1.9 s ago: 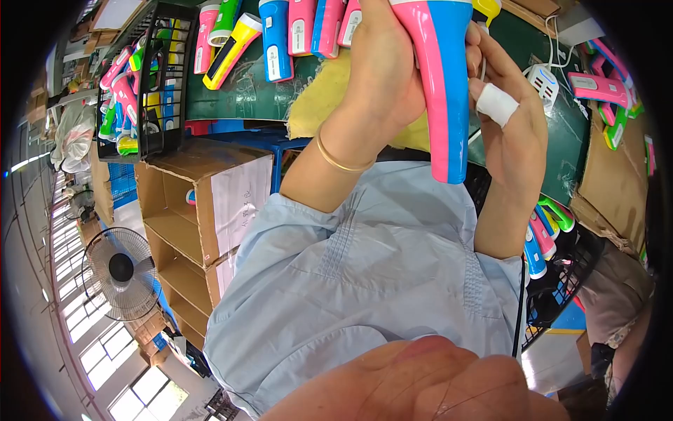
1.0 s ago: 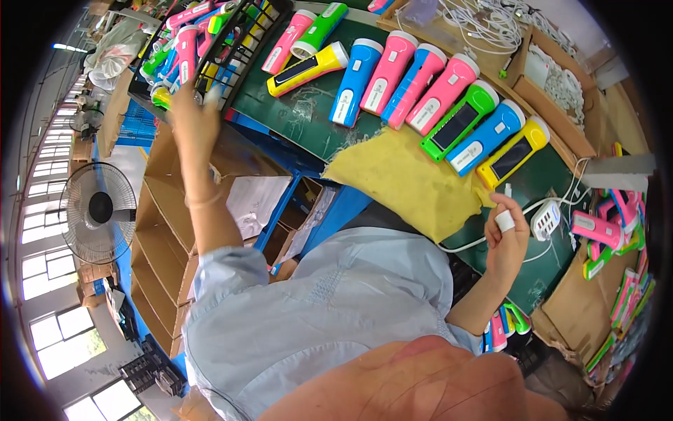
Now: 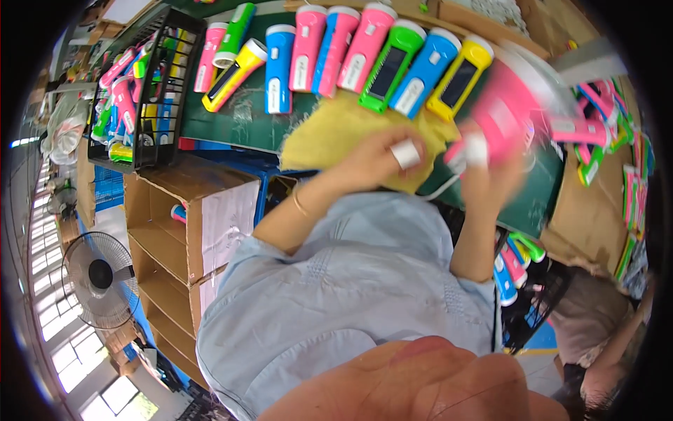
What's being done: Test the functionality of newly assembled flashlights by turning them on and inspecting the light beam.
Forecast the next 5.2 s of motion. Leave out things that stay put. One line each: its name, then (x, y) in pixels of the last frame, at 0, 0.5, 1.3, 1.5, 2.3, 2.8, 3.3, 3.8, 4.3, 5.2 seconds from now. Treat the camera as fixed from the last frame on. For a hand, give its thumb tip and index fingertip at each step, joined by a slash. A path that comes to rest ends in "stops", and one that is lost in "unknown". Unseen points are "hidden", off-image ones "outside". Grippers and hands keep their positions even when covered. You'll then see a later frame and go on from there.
pink and blue flashlight: (500, 116) (422, 130) (420, 86) (423, 99) (406, 130) (417, 129) (425, 134) (419, 134) (424, 124) (415, 140)
white charging cable: (442, 188) (449, 187) (449, 183) (451, 183) (483, 156) (444, 190) (447, 187) (442, 191) (437, 195) (485, 150)
left hand: (421, 148)/(420, 159) (440, 102)/(441, 98) (438, 41)/outside (423, 50)/(443, 66) (358, 64)/(429, 73) (443, 128)/(425, 94) (453, 138)/(442, 91) (439, 152)/(425, 99) (442, 143)/(415, 85) (357, 60)/(429, 93)
right hand: (473, 130)/(486, 119) (470, 165)/(463, 152) (474, 148)/(467, 132) (461, 133)/(463, 123) (396, 197)/(412, 168) (456, 164)/(449, 165) (468, 152)/(457, 153) (449, 135)/(452, 144) (443, 131)/(451, 137) (418, 150)/(418, 130)

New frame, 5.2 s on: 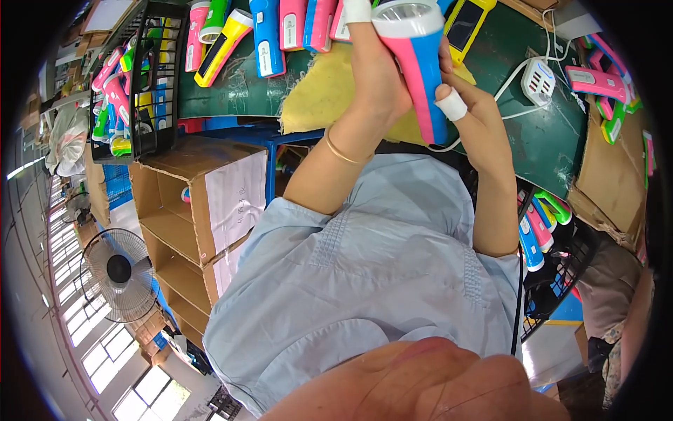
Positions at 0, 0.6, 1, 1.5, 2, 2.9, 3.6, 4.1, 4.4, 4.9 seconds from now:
pink and blue flashlight: (421, 72) (599, 111) (630, 168) hidden hidden hidden hidden hidden hidden hidden
yellow and pink flashlight: hidden hidden hidden (557, 136) (432, 100) (409, 31) (422, 68) (417, 66) (451, 155) (411, 79)
white charging cable: (503, 91) (492, 113) (505, 101) (463, 123) (506, 82) (465, 129) (456, 137) (490, 105) (498, 99) (497, 96)
left hand: (343, 1)/(431, 28) outside outside (432, 97)/(449, 109) (454, 137)/(448, 100) outside (428, 26)/(438, 33) (385, 22)/(435, 27) (450, 178)/(474, 125) (431, 71)/(432, 57)
right hand: (428, 92)/(426, 74) (606, 134)/(594, 107) (584, 135)/(582, 113) (538, 124)/(536, 72) (470, 116)/(472, 90) (496, 93)/(482, 81) (454, 101)/(447, 90) (421, 170)/(436, 125) (425, 133)/(437, 98) (463, 118)/(455, 111)

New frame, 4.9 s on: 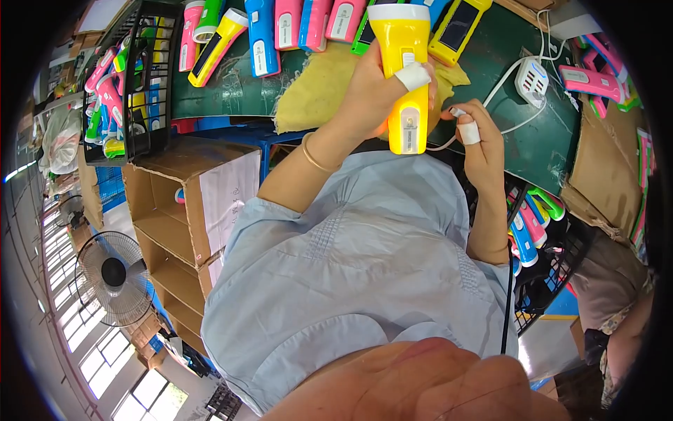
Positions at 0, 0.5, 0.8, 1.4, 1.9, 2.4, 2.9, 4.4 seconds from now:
yellow and pink flashlight: (406, 80) (427, 79) (425, 76) (426, 74) (431, 74) (434, 75) (424, 77) (524, 189)
white charging cable: (491, 96) (456, 135) (452, 138) (447, 142) (443, 144) (443, 142) (461, 132) (487, 99)
left hand: (426, 72)/(427, 58) (445, 99)/(433, 46) (447, 101)/(426, 51) (453, 98)/(419, 42) (454, 94)/(417, 42) (448, 99)/(424, 43) (432, 61)/(434, 47) (456, 123)/(468, 115)
right hand: (457, 117)/(449, 110) (464, 99)/(461, 107) (451, 92)/(453, 93) (445, 77)/(454, 77) (455, 78)/(464, 86) (449, 88)/(458, 89) (478, 111)/(478, 84) (516, 189)/(523, 193)

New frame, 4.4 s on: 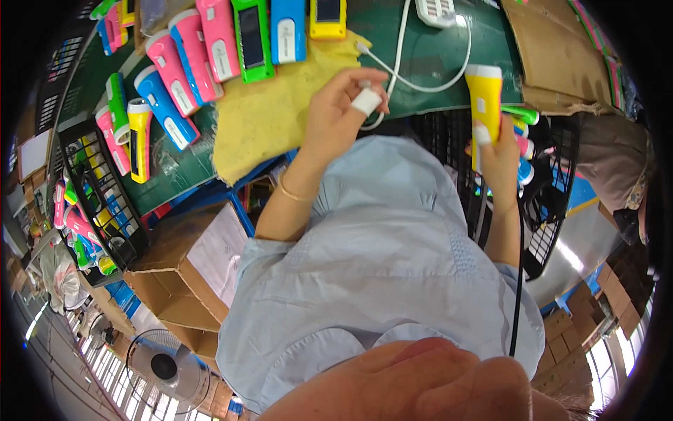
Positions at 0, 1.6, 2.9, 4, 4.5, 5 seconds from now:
yellow and pink flashlight: (484, 116) (345, 110) (335, 98) (297, 121) (327, 111) (295, 88)
left hand: (376, 94)/(385, 79) (366, 155)/(341, 132) (362, 147)/(359, 130) (291, 171)/(331, 153) (282, 147)/(366, 147) (294, 123)/(274, 60)
right hand: (476, 121)/(486, 120) (323, 78)/(333, 57) (314, 93)/(318, 51) (322, 71)/(293, 78) (340, 117)/(311, 132) (334, 114)/(319, 74)

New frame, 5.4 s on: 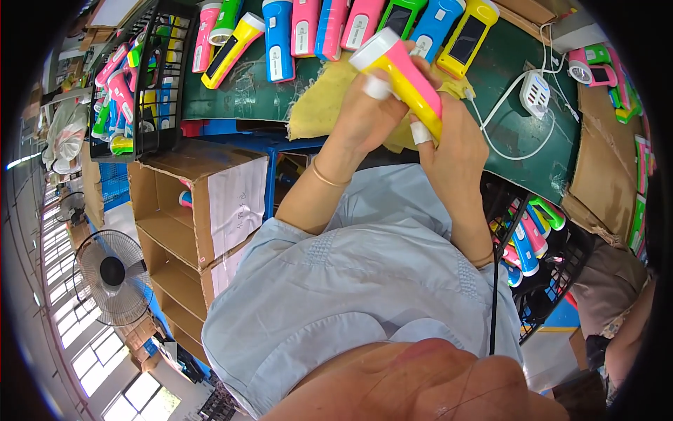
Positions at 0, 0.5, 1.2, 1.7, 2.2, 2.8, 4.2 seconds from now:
yellow and pink flashlight: (406, 84) (414, 88) (584, 190) stops
yellow and pink flashlight: hidden hidden outside (480, 79) (431, 118) (406, 53) (418, 87)
white charging cable: (498, 103) (498, 103) (498, 103) (498, 103) (498, 103) (486, 123) (503, 99)
left hand: (378, 65)/(410, 53) (351, 32)/(418, 42) outside (416, 126)/(431, 106) (454, 96)/(464, 92) (439, 26)/outside (411, 98)/(440, 60)
right hand: (415, 120)/(438, 98) (421, 102)/(418, 90) (542, 118)/(538, 110) (455, 125)/(465, 106) (471, 197)/(473, 178) (477, 199)/(474, 194) (415, 147)/(437, 110)

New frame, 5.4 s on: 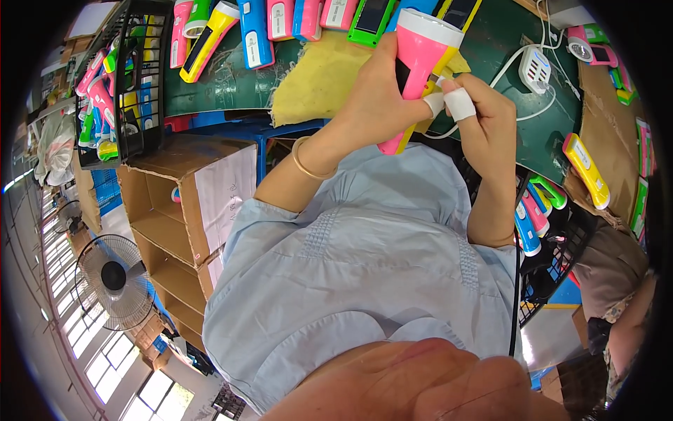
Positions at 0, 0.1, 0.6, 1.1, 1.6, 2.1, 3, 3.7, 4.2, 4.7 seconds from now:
yellow and pink flashlight: (416, 82) (417, 82) (412, 74) (392, 51) (414, 80) (424, 65) (589, 95) (625, 100) stops
blue and pink flashlight: hidden hidden hidden hidden hidden hidden hidden (568, 114) (425, 58) (435, 31)
white charging cable: (446, 134) (446, 133) (440, 134) (457, 126) (499, 74) (503, 78) (487, 97) (458, 91) (511, 71) (466, 121)
left hand: (441, 105)/(415, 49) (442, 102)/(413, 49) (437, 89)/(399, 37) (431, 52)/outside outside/(430, 11) outside outside (448, 128)/(418, 48) (439, 27)/(438, 29) (442, 10)/outside
right hand: (444, 88)/(448, 92) (444, 87)/(451, 96) (437, 81)/(450, 94) (490, 105)/(481, 99) (420, 98)/(416, 72) (437, 82)/(418, 68) (593, 106)/(577, 88) (497, 60)/(498, 48) (464, 101)/(455, 85) (485, 101)/(480, 81)

